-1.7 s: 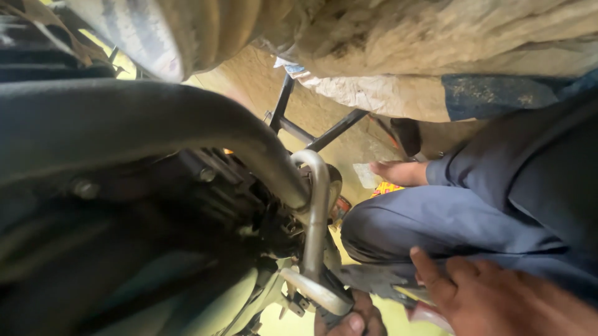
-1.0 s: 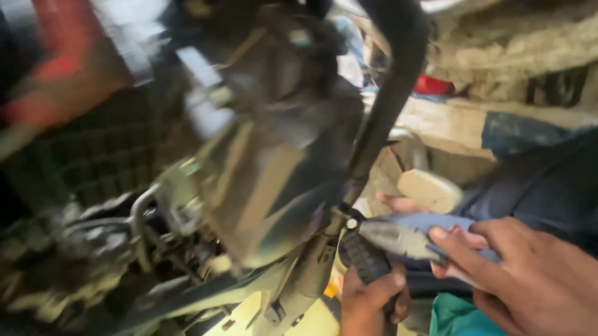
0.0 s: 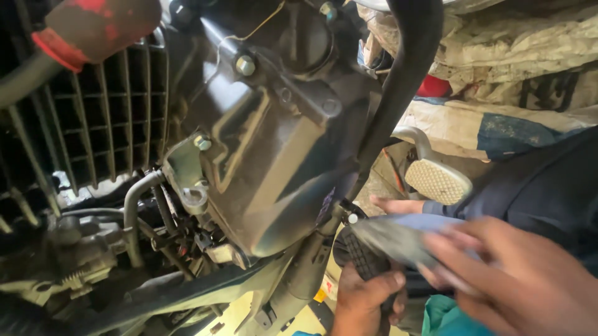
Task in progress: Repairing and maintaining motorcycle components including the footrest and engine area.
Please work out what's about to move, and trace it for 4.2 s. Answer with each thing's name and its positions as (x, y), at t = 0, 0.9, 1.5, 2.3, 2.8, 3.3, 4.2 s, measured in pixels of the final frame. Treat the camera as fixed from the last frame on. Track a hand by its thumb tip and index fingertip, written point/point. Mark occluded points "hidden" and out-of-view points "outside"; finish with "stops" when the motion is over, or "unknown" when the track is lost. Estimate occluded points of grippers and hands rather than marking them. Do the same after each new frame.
pliers with pale pink handles: (432, 257) (582, 311) outside outside outside outside outside
left hand: (399, 277)/(394, 257) outside/(435, 312) outside outside outside outside outside
right hand: (454, 281)/(428, 231) outside/(573, 279) outside outside outside outside outside

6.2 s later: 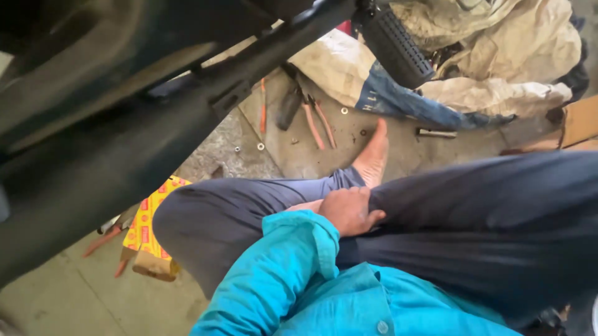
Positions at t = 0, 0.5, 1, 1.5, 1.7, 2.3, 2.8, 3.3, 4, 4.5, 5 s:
pliers with pale pink handles: (312, 110) (312, 110) (312, 110) (312, 110) (312, 110) (312, 110) (312, 110) (312, 110) (312, 110) (319, 119) (350, 120)
small metal washer: (261, 147) (261, 147) (261, 147) (261, 147) (261, 147) (261, 147) hidden hidden hidden hidden (205, 189)
beige and blue sack: (360, 82) (360, 82) (362, 74) (360, 70) (359, 67) (361, 71) (343, 85) stops
left hand: (383, 216)/(362, 198) (368, 210)/(355, 189) (361, 209)/(348, 196) (362, 214)/(348, 197) (361, 218)/(348, 194) (248, 152)/(245, 151) (255, 149)/(253, 152) (254, 153)/(252, 156) (190, 122)/(192, 127) (186, 195)/(187, 198) (204, 192)/(203, 189)

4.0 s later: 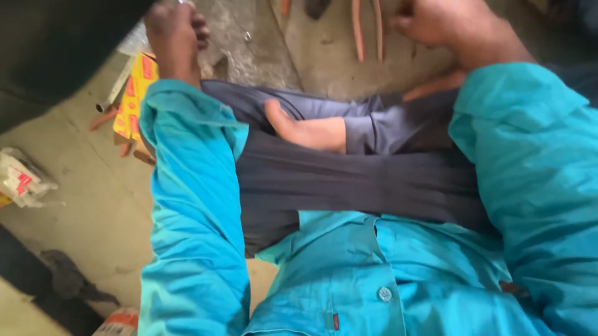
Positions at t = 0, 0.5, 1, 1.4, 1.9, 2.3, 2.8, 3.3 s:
pliers with pale pink handles: (367, 19) (357, 7) (404, 11) (487, 29) (415, 2) (406, 10) stops
small metal washer: hidden hidden (191, 92) (221, 76) (226, 79) (227, 80) (232, 82) (253, 77)
small cotter pin: (413, 50) (413, 50) (413, 50) (413, 50) (413, 50) (397, 47) (378, 43) (360, 39)
left hand: outside/(189, 8) (176, 98)/(179, 102) (192, 97)/(191, 93) (219, 82)/(221, 77) (222, 82)/(225, 79) (223, 84)/(225, 80) (227, 87)/(231, 85) (245, 83)/(250, 82)

